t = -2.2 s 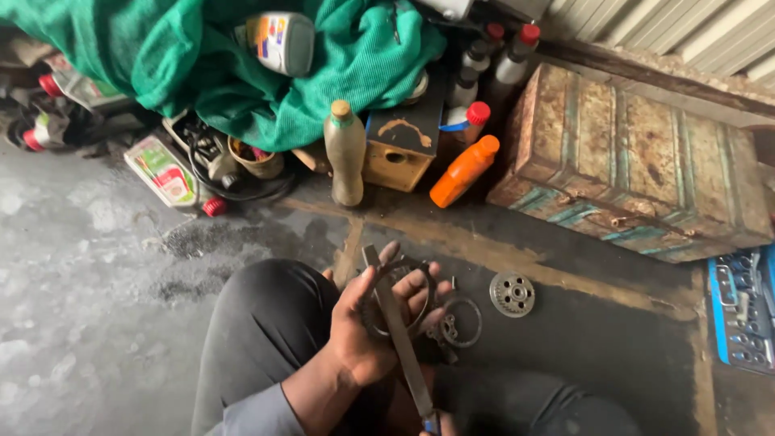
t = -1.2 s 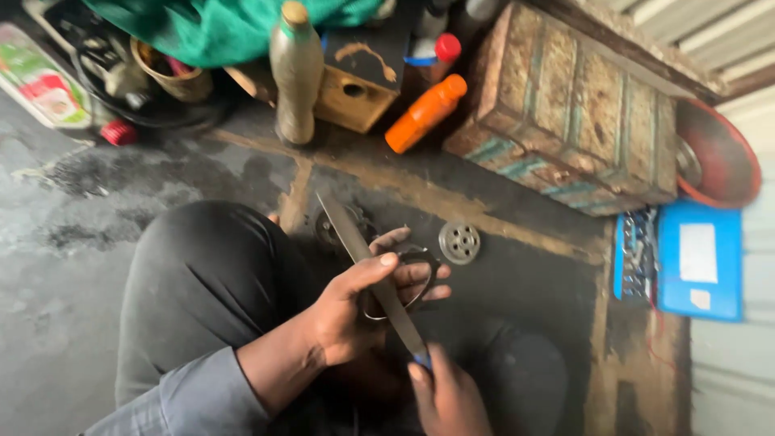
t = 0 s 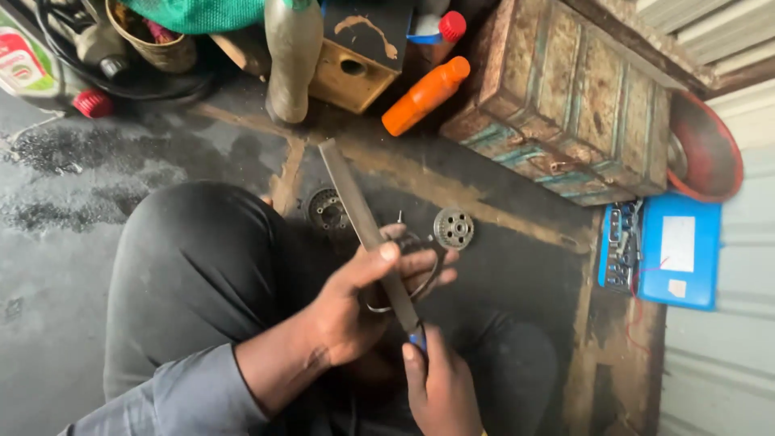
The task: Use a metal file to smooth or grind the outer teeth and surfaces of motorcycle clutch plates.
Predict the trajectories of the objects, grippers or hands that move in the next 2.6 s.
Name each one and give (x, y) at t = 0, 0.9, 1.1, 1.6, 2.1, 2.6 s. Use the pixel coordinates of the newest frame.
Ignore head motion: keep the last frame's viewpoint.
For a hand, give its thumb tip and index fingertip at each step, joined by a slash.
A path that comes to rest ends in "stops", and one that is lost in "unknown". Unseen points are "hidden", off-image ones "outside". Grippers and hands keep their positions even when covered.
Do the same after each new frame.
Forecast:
toothed clutch plate ring: (403, 276) (378, 250) (400, 261) (384, 254) (406, 277) (397, 272)
flat metal file with blue handle: (372, 245) (372, 284) (364, 228) (389, 287) (371, 235) (397, 284)
left hand: (387, 250)/(404, 226) (354, 215)/(389, 199) (381, 241)/(397, 217) (368, 226)/(383, 206) (398, 260)/(399, 231) (398, 255)/(407, 238)
right hand: (411, 362)/(424, 338) (403, 359)/(414, 338) (400, 357)/(415, 342) (419, 356)/(436, 336) (412, 348)/(421, 330) (434, 360)/(448, 339)

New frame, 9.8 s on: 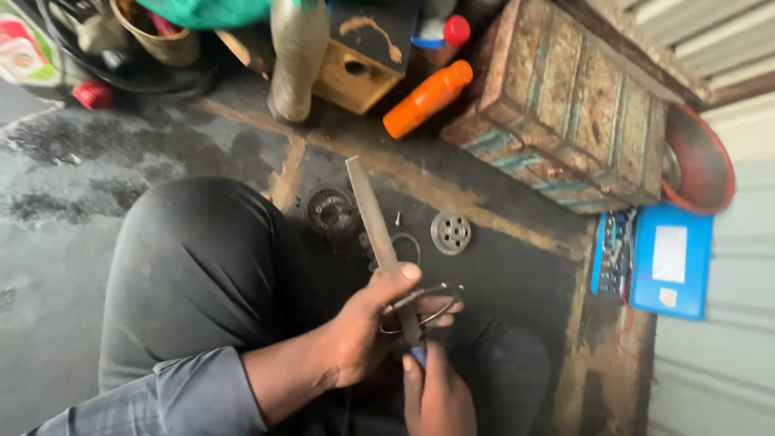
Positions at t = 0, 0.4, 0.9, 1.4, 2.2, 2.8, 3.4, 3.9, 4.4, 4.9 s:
toothed clutch plate ring: (420, 308) (388, 270) (381, 268) (392, 267) (374, 255) (326, 220) (332, 214) (307, 197) (307, 205) (310, 212)
flat metal file with blue handle: (386, 260) (357, 251) (359, 297) (356, 246) (336, 227) (355, 273) (358, 273) (359, 292) (344, 281) (348, 285)
left hand: (406, 269)/(429, 280) (349, 213)/(401, 237) (327, 211)/(391, 235) (319, 211)/(399, 232) (290, 205)/(377, 220) (272, 210)/(337, 134) (272, 182)/(332, 128) (225, 155)/(298, 123) (236, 162)/(311, 120) (249, 175)/(314, 135)
right hand: (415, 377)/(427, 359) (380, 367)/(391, 347) (370, 338)/(381, 316) (372, 354)/(389, 335) (358, 350)/(373, 331) (370, 363)/(363, 358) (359, 368)/(366, 361) (364, 380)/(378, 357) (370, 366)/(360, 375) (363, 373)/(356, 393)

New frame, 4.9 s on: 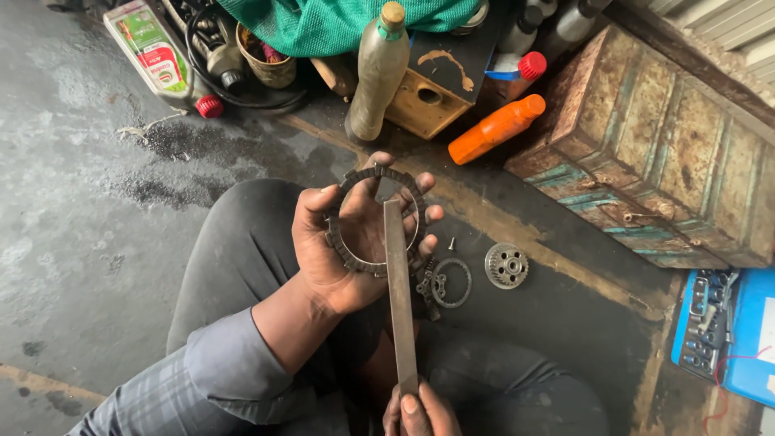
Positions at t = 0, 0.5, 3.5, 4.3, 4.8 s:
toothed clutch plate ring: (375, 222) (383, 235) (391, 266) (395, 260) (393, 256)
flat metal file with blue handle: (401, 303) (397, 290) hidden (476, 321) (449, 313)
left hand: (328, 182)/(387, 153) (346, 199)/(395, 175) (329, 215)/(453, 206) (337, 210)/(458, 207) (354, 202)/(452, 191)
right hand: (406, 394)/(396, 414) (396, 374)/(394, 367) unknown

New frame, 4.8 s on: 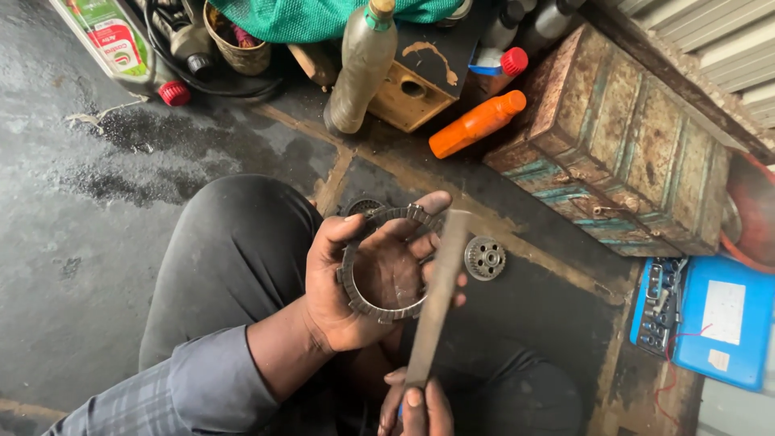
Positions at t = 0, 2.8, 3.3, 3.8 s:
toothed clutch plate ring: (390, 263) (401, 289) (414, 302) (400, 290)
flat metal file with blue handle: (435, 311) hidden hidden (384, 291)
left hand: (351, 209)/(447, 197) (387, 240)/(453, 282) (401, 277)/(449, 279) (389, 263)/(448, 256)

